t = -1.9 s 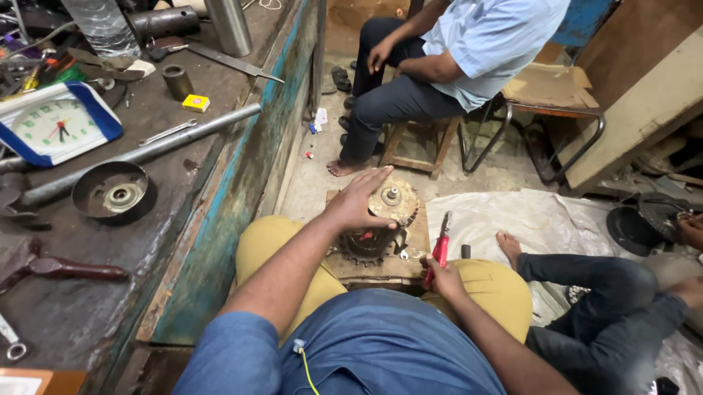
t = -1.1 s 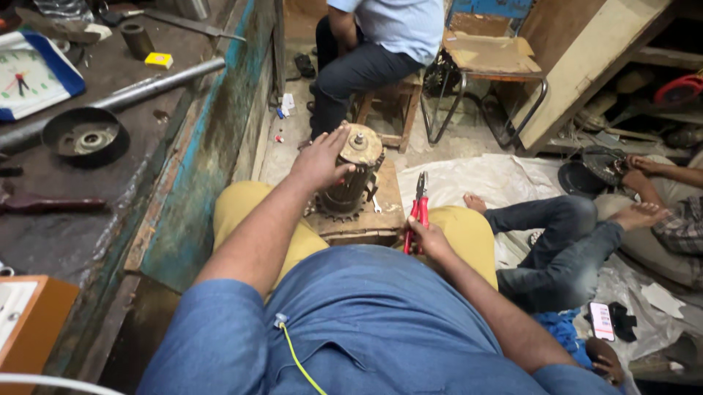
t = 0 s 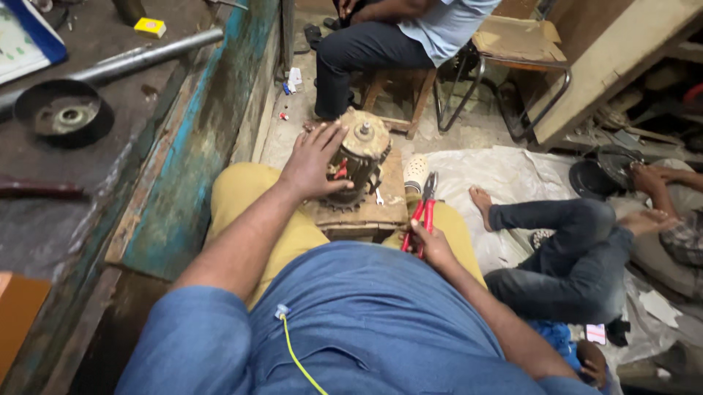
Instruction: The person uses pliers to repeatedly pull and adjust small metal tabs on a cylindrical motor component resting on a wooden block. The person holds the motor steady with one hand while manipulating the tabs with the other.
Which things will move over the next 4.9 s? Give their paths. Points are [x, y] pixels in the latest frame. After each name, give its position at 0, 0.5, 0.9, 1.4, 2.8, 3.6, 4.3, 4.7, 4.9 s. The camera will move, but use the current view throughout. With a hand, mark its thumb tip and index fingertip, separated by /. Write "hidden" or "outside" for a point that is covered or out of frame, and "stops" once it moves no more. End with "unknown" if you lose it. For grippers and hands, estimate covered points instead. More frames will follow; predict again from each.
red-handled pliers: [424, 212] [415, 213] [411, 205] [416, 204] [415, 179] [413, 183] [411, 181] [409, 172] [410, 171]
left hand: [352, 187]/[346, 123] [344, 137]/[321, 105] [338, 154]/[331, 131] [337, 161]/[331, 140] [343, 159]/[329, 126] [340, 183]/[319, 118] [339, 181]/[317, 120] [336, 186]/[319, 125] [337, 186]/[319, 124]
right hand: [406, 209]/[394, 221] [401, 221]/[399, 233] [394, 214]/[397, 228] [402, 214]/[406, 210] [442, 185]/[422, 168] [439, 194]/[424, 160] [429, 198]/[436, 177] [437, 173]/[426, 160] [436, 171]/[425, 162]

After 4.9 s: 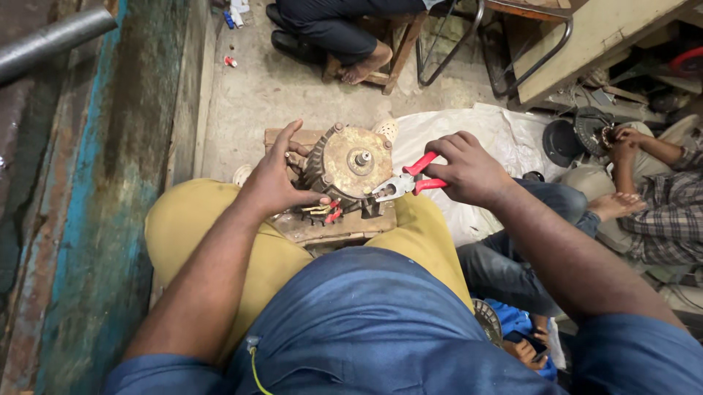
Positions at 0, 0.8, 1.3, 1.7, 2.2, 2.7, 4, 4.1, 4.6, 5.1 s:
red-handled pliers: [410, 181] [412, 208] [410, 175] [412, 184] [414, 210] [412, 184] [416, 190] [416, 193] [414, 194] [414, 180]
right hand: [440, 182]/[428, 172] [430, 240]/[424, 215] [444, 172]/[425, 158] [443, 180]/[439, 169] [440, 239]/[440, 225] [449, 182]/[436, 167] [438, 197]/[438, 168] [439, 205]/[443, 175] [438, 215]/[440, 179] [439, 180]/[431, 148]

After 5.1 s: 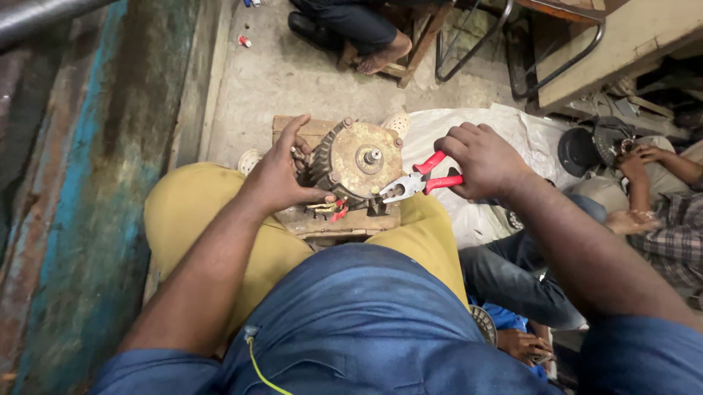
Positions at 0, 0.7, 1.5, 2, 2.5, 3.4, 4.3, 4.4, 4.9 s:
red-handled pliers: [420, 181] [424, 198] [427, 188] [427, 194] [424, 208] [421, 183] [426, 197] [427, 198] [427, 206]
left hand: [330, 202]/[304, 114] [333, 203]/[300, 113] [337, 205]/[305, 114] [336, 208]/[307, 130] [336, 205]/[306, 135] [330, 209]/[308, 134] [331, 209]/[300, 135] stops
right hand: [446, 183]/[440, 148] [443, 212]/[455, 182] [451, 192]/[446, 160] [458, 191]/[452, 166] [441, 226]/[455, 202] [454, 173]/[439, 148] [449, 201]/[449, 158] [450, 207]/[453, 157] [442, 237]/[457, 204]

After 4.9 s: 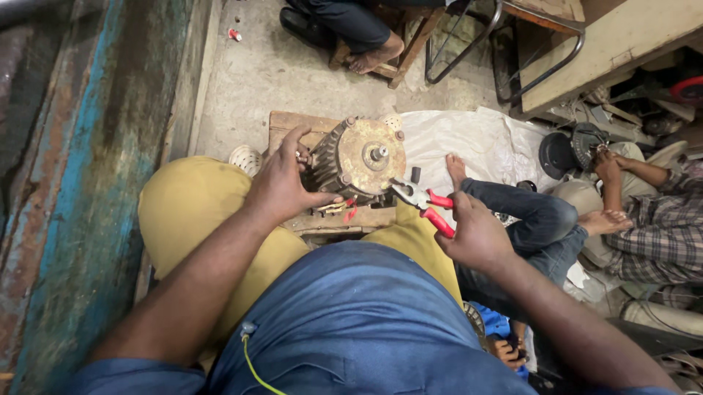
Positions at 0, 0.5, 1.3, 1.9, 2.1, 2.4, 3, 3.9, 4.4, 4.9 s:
red-handled pliers: [425, 203] [423, 177] [421, 174] [425, 181] [428, 184] [426, 197] [432, 183] [425, 170] [426, 169] [427, 180]
right hand: [439, 234]/[454, 202] [450, 178]/[438, 142] [441, 166]/[434, 131] [453, 171]/[447, 148] [452, 184]/[452, 158] [446, 214]/[461, 187] [453, 204]/[462, 174] [456, 163]/[428, 111] [450, 157]/[439, 131] [443, 187]/[447, 157]

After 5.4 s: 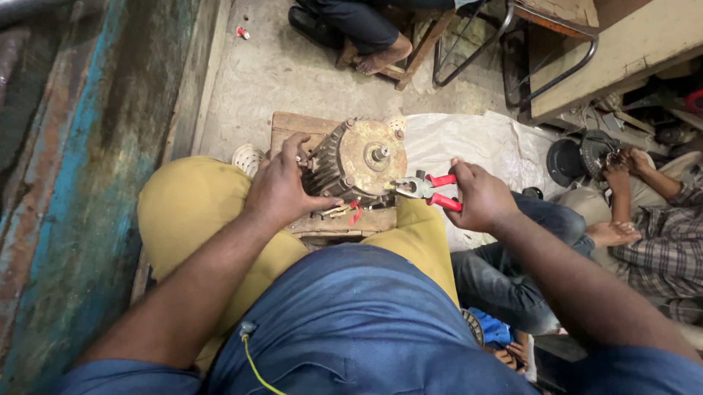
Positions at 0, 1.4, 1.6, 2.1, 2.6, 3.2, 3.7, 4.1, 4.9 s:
red-handled pliers: [428, 190] [429, 181] [428, 182] [427, 189] [427, 197] [422, 203] [428, 201] [432, 176] [420, 140]
right hand: [444, 203]/[455, 157] [458, 188]/[450, 153] [453, 183]/[449, 153] [451, 194]/[454, 168] [449, 220]/[460, 165] [430, 243]/[451, 214] [436, 225]/[445, 219] [438, 203]/[441, 185] [438, 158]/[441, 135]

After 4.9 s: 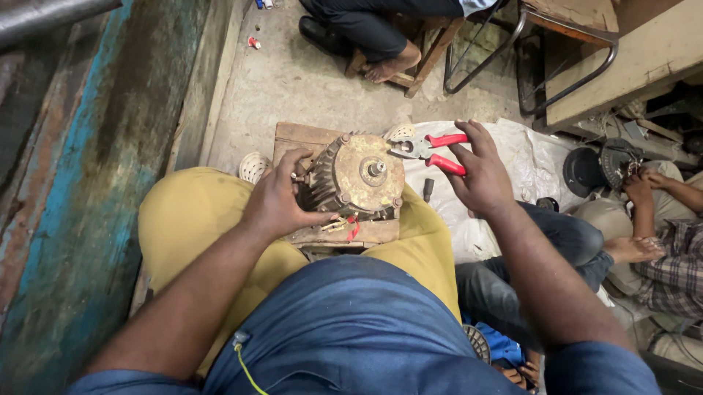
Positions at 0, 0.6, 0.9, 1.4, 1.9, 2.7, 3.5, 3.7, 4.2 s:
red-handled pliers: [427, 150] [429, 161] [422, 171] [427, 137] [431, 149] [431, 150] [427, 138] [428, 141] [429, 147]
right hand: [445, 169]/[449, 145] [448, 187]/[457, 177] [434, 219]/[440, 197] [456, 147]/[440, 126] [455, 166]/[452, 161] [461, 174]/[448, 151] [451, 134]/[448, 123] [450, 144]/[448, 111] [452, 154]/[450, 128]

